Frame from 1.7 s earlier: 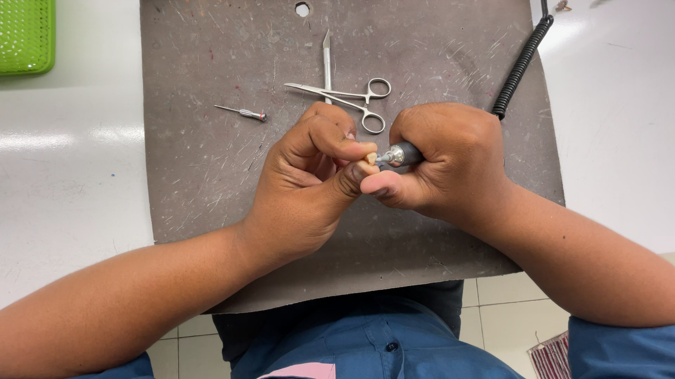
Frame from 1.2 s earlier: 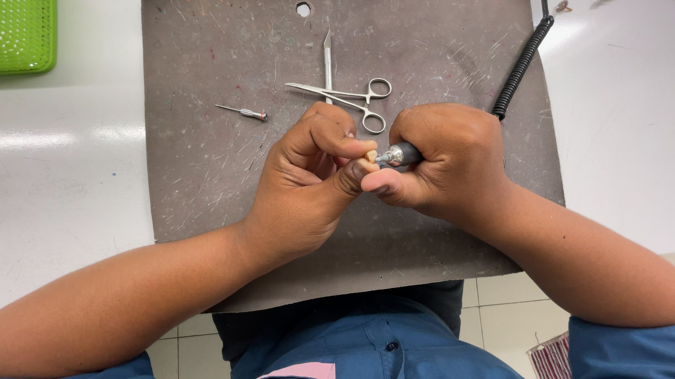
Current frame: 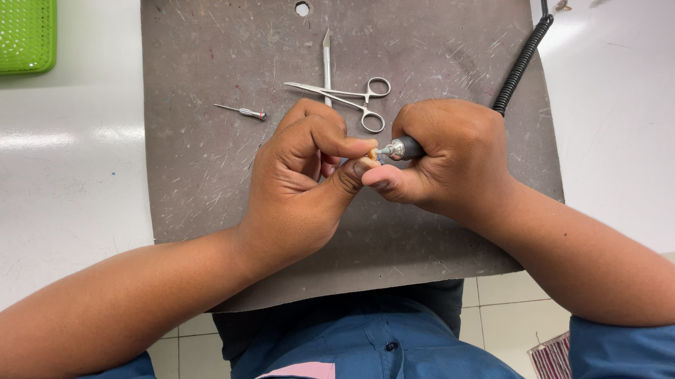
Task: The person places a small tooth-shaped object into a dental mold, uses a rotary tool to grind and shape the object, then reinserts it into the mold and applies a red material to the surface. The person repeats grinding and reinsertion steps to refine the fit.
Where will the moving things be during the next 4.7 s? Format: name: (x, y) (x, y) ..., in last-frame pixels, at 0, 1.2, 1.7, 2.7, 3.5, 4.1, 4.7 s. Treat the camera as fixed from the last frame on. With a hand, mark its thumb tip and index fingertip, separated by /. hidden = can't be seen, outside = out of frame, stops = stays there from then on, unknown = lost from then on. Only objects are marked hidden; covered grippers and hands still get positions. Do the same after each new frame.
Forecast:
small ivory tooth crown: (373, 154) (374, 154) (378, 154) hidden (387, 177) (384, 179) (381, 173)
black rotary handpiece with coiled cord: (411, 147) (423, 152) (448, 183) (431, 210) (460, 176) (434, 164) (427, 161)
left hand: (374, 170)/(364, 165) (371, 167)/(370, 163) (377, 164)/(387, 157) (383, 175)/(382, 161) (377, 195)/(377, 180) (374, 193)/(380, 175) (372, 187)/(376, 175)
right hand: (362, 191)/(414, 157) (371, 196)/(418, 151) (385, 160)/(388, 142) (377, 173)/(393, 155) (393, 198)/(434, 160) (376, 198)/(443, 159) (372, 194)/(440, 160)

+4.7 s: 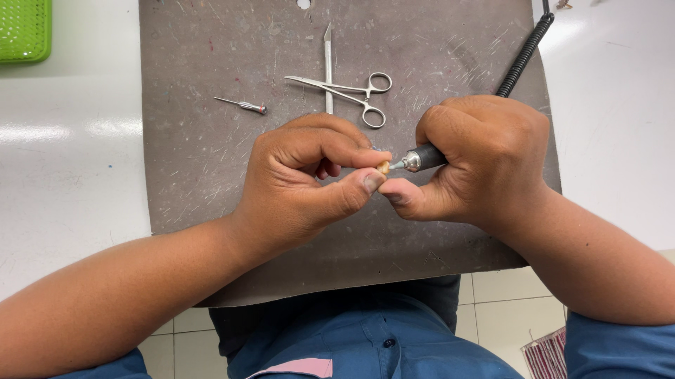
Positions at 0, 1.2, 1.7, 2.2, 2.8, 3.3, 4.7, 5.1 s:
left hand: (375, 181)/(379, 169) (376, 177)/(378, 163) (375, 175)/(379, 164) (374, 173)/(378, 166) (377, 183)/(379, 176) (378, 184)/(379, 172) (378, 183)/(376, 186) (376, 184)/(382, 179)

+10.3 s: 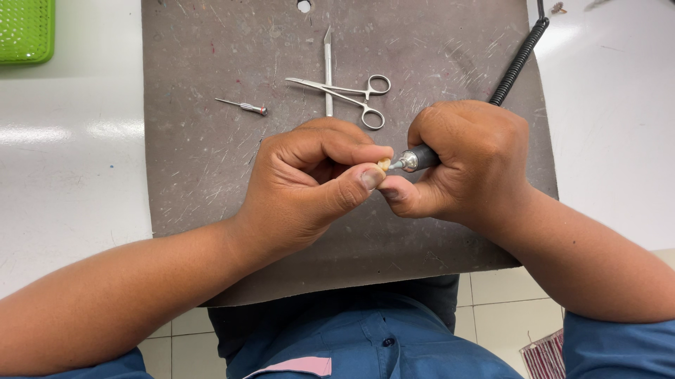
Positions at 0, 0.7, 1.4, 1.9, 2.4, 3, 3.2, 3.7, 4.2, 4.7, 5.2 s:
small ivory tooth crown: (384, 164) (386, 166) (385, 165) (383, 165) (384, 167) (385, 167) (385, 166) (385, 165) (383, 161) (381, 155) (328, 100)
black rotary handpiece with coiled cord: (425, 157) (426, 157) (427, 156) (426, 156) (425, 157) (423, 160) (423, 159) (427, 155) (424, 153) (426, 144) (434, 93)
left hand: (371, 176)/(382, 164) (372, 178)/(383, 166) (370, 175)/(383, 168) (370, 175)/(383, 165) (371, 177)/(384, 166) (372, 178)/(384, 168) (371, 176)/(383, 167) (371, 174)/(384, 167) (373, 171)/(384, 163) (368, 163)/(378, 155) (329, 108)/(313, 101)
right hand: (371, 189)/(429, 157) (372, 191)/(432, 157) (371, 186)/(432, 158) (371, 187)/(432, 158) (370, 187)/(432, 158) (372, 187)/(431, 158) (371, 187)/(433, 158) (372, 188)/(433, 156) (371, 185)/(430, 158) (382, 168)/(435, 149) (419, 102)/(422, 82)

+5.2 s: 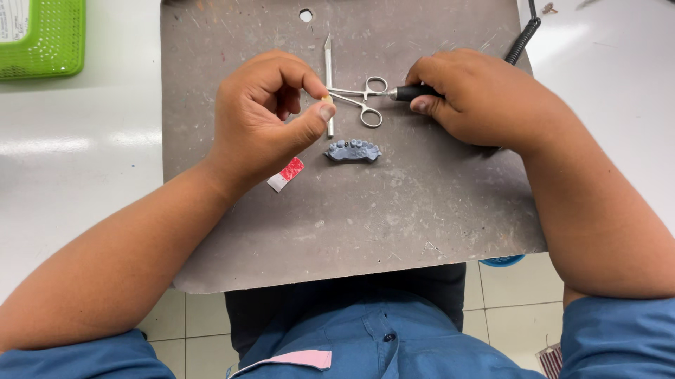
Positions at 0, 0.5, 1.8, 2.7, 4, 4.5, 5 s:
small ivory tooth crown: (327, 100) (328, 94) hidden (349, 105) (357, 129) (365, 140) (362, 139)
black rotary handpiece with coiled cord: (427, 93) (433, 94) (470, 90) stops
blue-gray dental mold: (352, 152) (352, 152) (352, 152) (352, 152) (345, 138) (353, 146) (348, 138)
left hand: (328, 108)/(313, 102) (329, 100)/(313, 98) (330, 106)/(316, 103) (346, 112)/(352, 101) (347, 146)/(337, 131) (352, 155)/(346, 140) (348, 155)/(340, 126)
right hand: (414, 102)/(417, 83) (419, 103)/(416, 83) outside (361, 116)/(370, 101) (362, 135)/(363, 119) (368, 147)/(371, 132) (368, 147)/(369, 125)

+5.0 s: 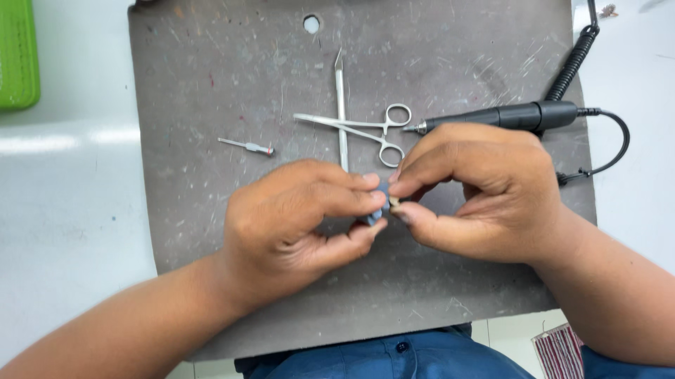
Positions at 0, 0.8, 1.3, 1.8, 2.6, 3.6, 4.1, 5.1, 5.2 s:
small ivory tooth crown: (394, 201) (396, 210) (398, 210) (400, 211) (396, 202) (385, 243) (384, 245) (384, 238) (386, 238)
blue-gray dental mold: (378, 202) (373, 217) (377, 221) (378, 221) (383, 193) (403, 230) (399, 233) (396, 224) (398, 224)
left hand: (377, 222)/(370, 196) (382, 246)/(377, 199) (387, 251)/(383, 207) (387, 250)/(385, 204) (371, 221)/(367, 198) (385, 255)/(372, 239) (384, 259)/(360, 250) (384, 253)/(362, 235) (387, 253)/(365, 236)
right hand: (401, 210)/(404, 185) (404, 226)/(402, 203) (406, 226)/(401, 206) (411, 224)/(406, 205) (410, 214)/(410, 189) (415, 256)/(432, 234) (416, 257)/(436, 238) (411, 249)/(433, 228) (413, 248)/(434, 229)

